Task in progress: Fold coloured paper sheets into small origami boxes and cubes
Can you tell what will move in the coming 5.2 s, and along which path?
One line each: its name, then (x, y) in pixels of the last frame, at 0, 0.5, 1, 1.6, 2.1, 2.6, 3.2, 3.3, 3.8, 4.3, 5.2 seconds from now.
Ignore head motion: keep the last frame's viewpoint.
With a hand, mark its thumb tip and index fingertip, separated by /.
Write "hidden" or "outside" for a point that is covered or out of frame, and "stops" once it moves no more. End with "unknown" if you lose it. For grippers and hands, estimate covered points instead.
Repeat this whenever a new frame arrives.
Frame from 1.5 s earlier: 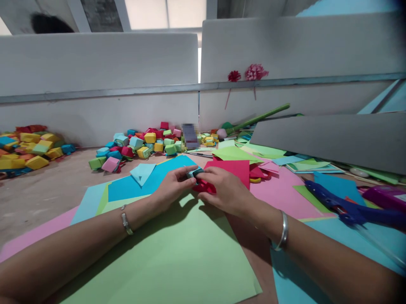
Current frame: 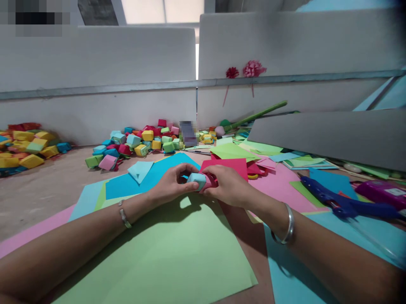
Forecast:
light blue origami box: (197, 180) (196, 181) (198, 182) (202, 173) (202, 177) (197, 169) (204, 178) (204, 178) (203, 175) stops
pink origami box: (207, 182) (207, 179) hidden hidden (194, 174) (190, 170) (195, 174) (195, 174) (194, 173) (191, 175) (195, 177)
left hand: (202, 185)/(199, 174) (203, 185)/(203, 179) (196, 173)/(199, 174) (196, 168)/(200, 166) (197, 174)/(198, 166) (198, 173)/(201, 159) (202, 183)/(202, 163) (202, 183)/(202, 169) (200, 184)/(198, 167) (195, 183)/(192, 169) (194, 185)/(196, 172)
right hand: (205, 191)/(203, 181) (205, 187)/(202, 181) (201, 187)/(196, 177) (201, 179)/(191, 166) (200, 181)/(194, 165) (200, 172)/(193, 158) (203, 167)/(201, 166) (204, 166)/(201, 166) (204, 174)/(197, 171) (200, 174)/(198, 166) (203, 174)/(199, 171)

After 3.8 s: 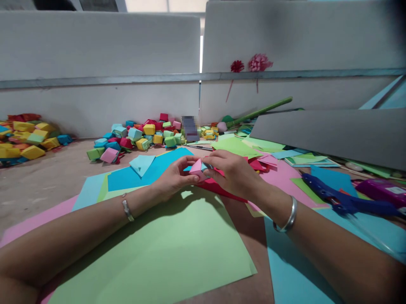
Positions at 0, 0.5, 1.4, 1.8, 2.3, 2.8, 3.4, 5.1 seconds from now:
left hand: (203, 178)/(201, 161) (197, 177)/(195, 163) (196, 179)/(199, 166) (196, 176)/(195, 161) (203, 178)/(202, 156) (201, 172)/(202, 156) (203, 175)/(200, 163) (190, 155)/(196, 159)
right hand: (207, 169)/(199, 165) (203, 168)/(201, 160) (206, 168)/(202, 165) (209, 158)/(203, 153) (198, 165)/(195, 157) (207, 161)/(202, 157) (203, 176)/(198, 164) (225, 148)/(225, 135)

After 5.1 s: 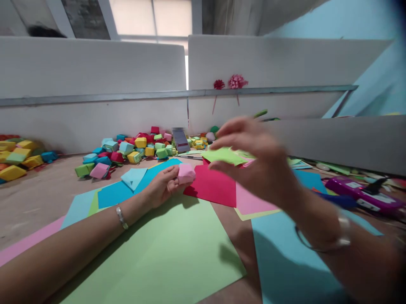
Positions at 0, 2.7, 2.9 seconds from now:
pink origami box: (187, 174) hidden (169, 172)
right hand: (208, 160)/(208, 149) (221, 177)/(210, 176) (285, 157)/(259, 157)

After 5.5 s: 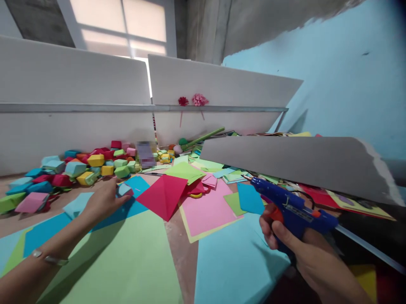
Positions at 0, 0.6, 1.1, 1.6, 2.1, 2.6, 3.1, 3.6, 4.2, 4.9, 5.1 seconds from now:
light blue origami box: (124, 189) (168, 222) (169, 223) (168, 225) (169, 226) (168, 226) (167, 226) (168, 227) (168, 228) (167, 232) (169, 233)
dark blue hot glue gun: (293, 211) (244, 236) (205, 255) (204, 262) (208, 258) (197, 265) (198, 264) (205, 257) (201, 261) stops
left hand: (133, 192)/(126, 186) (169, 234)/(168, 210) (165, 231)/(169, 211) (165, 231)/(170, 211) (166, 231)/(171, 213) (165, 230)/(171, 213) (165, 231)/(171, 214) (166, 232)/(171, 214) (165, 233)/(172, 216) (165, 237)/(172, 220) (166, 237)/(174, 221)

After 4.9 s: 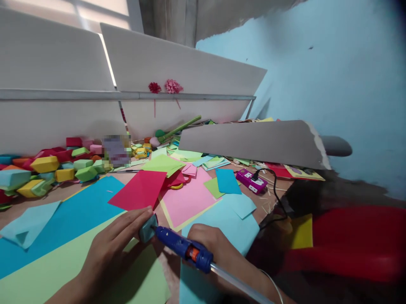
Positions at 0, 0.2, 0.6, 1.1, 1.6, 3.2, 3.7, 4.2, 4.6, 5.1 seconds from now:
light blue origami box: (148, 228) (150, 229) (152, 230) (150, 230) (129, 205) (112, 202) stops
pink origami box: hidden hidden hidden hidden (129, 212) (114, 208) stops
dark blue hot glue gun: (183, 247) (184, 249) (193, 251) (196, 252) (208, 202) (204, 188) stops
small blue paper sheet: (228, 182) (228, 182) (228, 182) (228, 182) (228, 182) (231, 178) (216, 186) outside outside outside
left hand: (146, 234)/(151, 215) (146, 234)/(154, 217) (150, 235)/(155, 217) (150, 237)/(154, 216) (136, 208)/(130, 196) unknown
right hand: (181, 263)/(199, 264) (183, 265)/(197, 266) (184, 260)/(198, 265) (183, 256)/(196, 266) (215, 205)/(212, 197) (246, 179)/(240, 172) (216, 188)/(225, 193) outside outside (139, 286)/(143, 297)

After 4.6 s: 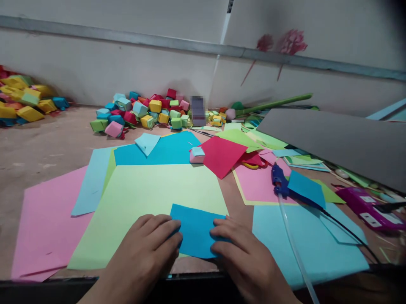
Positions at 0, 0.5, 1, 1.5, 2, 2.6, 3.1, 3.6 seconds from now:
small blue paper sheet: (197, 231) (201, 220) (202, 217) (201, 217) (204, 218) (201, 218) (207, 224) (202, 231)
left hand: (177, 243)/(182, 239) (179, 230)/(175, 243) (176, 224)/(171, 236) (175, 224)/(179, 220) (189, 236)/(196, 221) (183, 231)/(184, 233) (185, 225)/(193, 227) (179, 223)/(184, 229)
right hand: (224, 251)/(214, 253) (225, 226)/(224, 235) (223, 224)/(225, 234) (225, 220)/(221, 220) (220, 234)/(210, 216) (224, 236)/(213, 237) (228, 228)/(212, 223) (224, 223)/(219, 233)

